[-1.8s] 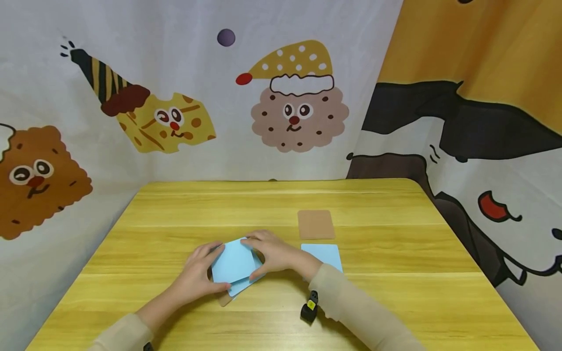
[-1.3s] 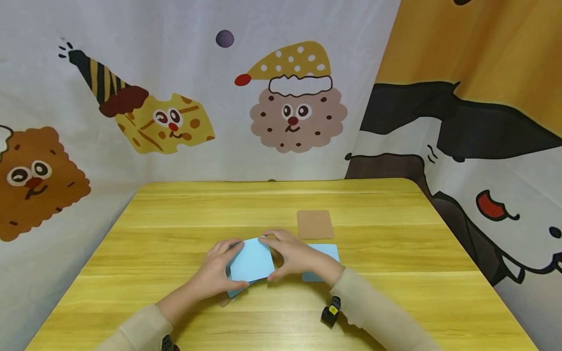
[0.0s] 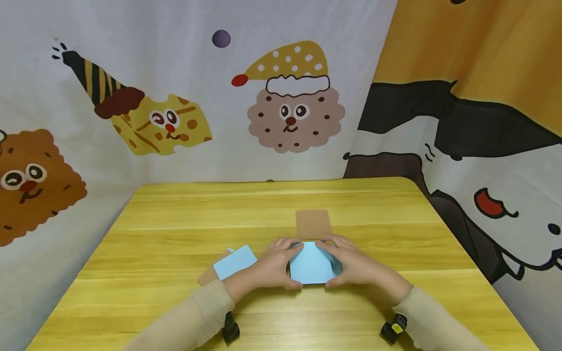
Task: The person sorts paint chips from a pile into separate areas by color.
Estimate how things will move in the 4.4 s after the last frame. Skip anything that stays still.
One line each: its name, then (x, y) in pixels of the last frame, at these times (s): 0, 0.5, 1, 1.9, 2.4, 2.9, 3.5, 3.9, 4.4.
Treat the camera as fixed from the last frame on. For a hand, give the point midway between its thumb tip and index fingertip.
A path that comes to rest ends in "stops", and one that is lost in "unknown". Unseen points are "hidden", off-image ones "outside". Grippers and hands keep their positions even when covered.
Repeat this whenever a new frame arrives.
left hand: (305, 265) (314, 265) (315, 265) (311, 265) (287, 261) (256, 267) (235, 277) (233, 280) (232, 281)
right hand: (321, 265) (330, 264) (331, 264) (330, 265) (315, 261) (290, 260) (262, 267) (250, 269) (249, 271)

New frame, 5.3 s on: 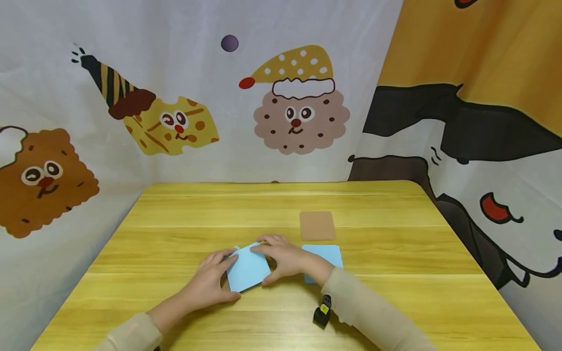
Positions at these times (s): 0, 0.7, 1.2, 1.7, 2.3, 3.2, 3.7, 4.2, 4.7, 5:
light blue paint chip: (249, 267) (280, 259) (305, 257) (320, 261) stops
brown paint chip: (220, 261) (220, 261) (220, 261) (220, 261) (220, 261) (220, 261) (220, 261) (220, 261) (220, 261) (229, 273)
left hand: (241, 276) (272, 265) (298, 263) (313, 267) (315, 267) (306, 262) (280, 262) (248, 266) (228, 276) (224, 279)
right hand: (256, 267) (289, 261) (314, 261) (330, 265) (332, 266) (327, 263) (309, 261) (283, 260) (259, 267) (249, 269)

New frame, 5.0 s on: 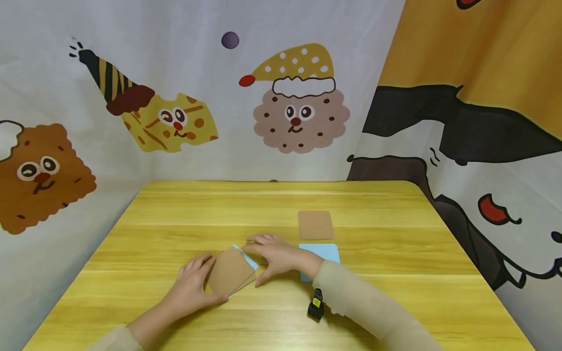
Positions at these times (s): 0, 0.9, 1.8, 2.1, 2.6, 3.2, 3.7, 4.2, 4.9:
brown paint chip: (230, 272) (227, 273) (239, 260) (251, 254) (276, 244) (300, 233) (312, 227) stops
left hand: (222, 278) (221, 278) (231, 267) unknown
right hand: (248, 267) (236, 268) (248, 259) (260, 253) (284, 243) (310, 234) (322, 227) stops

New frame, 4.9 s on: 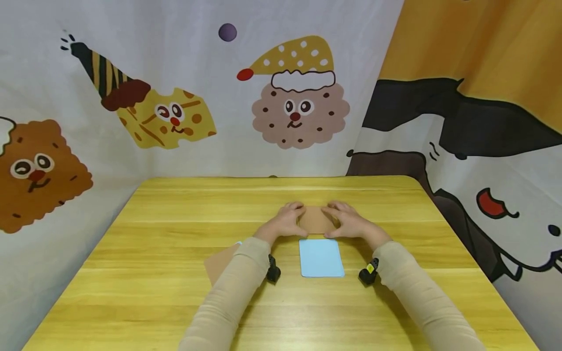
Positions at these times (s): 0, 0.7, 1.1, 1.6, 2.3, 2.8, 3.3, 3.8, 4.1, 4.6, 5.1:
brown paint chip: (220, 265) (220, 265) (220, 265) (220, 265) (220, 265) (220, 265) (231, 273) (230, 272) (232, 271) (234, 265) (247, 258)
left hand: (309, 221) (308, 218) (300, 225) (280, 237) (244, 253) (225, 271) (218, 276) (219, 276) (219, 276) (220, 270) (233, 262)
right hand: (324, 222) (325, 224) (318, 231) (303, 239) (272, 251) (252, 262) (239, 267) (239, 269) unknown

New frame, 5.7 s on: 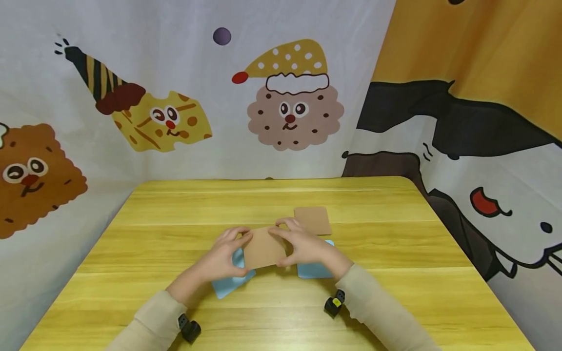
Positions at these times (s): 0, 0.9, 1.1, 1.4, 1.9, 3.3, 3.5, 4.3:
brown paint chip: (264, 249) (300, 234) (306, 230) (309, 224) (313, 220) stops
left hand: (252, 252) (291, 236) (296, 232) (299, 226) (304, 223) (303, 220) (302, 222) (272, 242)
right hand: (273, 248) (311, 236) (316, 232) (318, 226) (322, 222) (322, 224) (319, 228) (290, 243)

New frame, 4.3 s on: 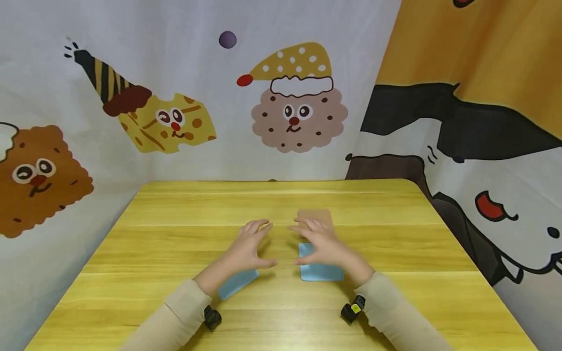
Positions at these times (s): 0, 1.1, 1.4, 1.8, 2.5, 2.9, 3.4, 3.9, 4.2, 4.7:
light blue paint chip: (236, 279) (236, 279) (234, 272) (233, 271) (238, 275) (241, 277) (251, 273) (273, 266) (283, 262) (305, 260)
left hand: (276, 244) (232, 275) (227, 279) (225, 278) (227, 280) (229, 282) (237, 278) (255, 269) (268, 264) (292, 261)
right hand: (293, 245) (252, 266) (244, 269) (244, 269) (243, 271) (246, 273) (253, 268) (272, 260) (286, 258) (311, 258)

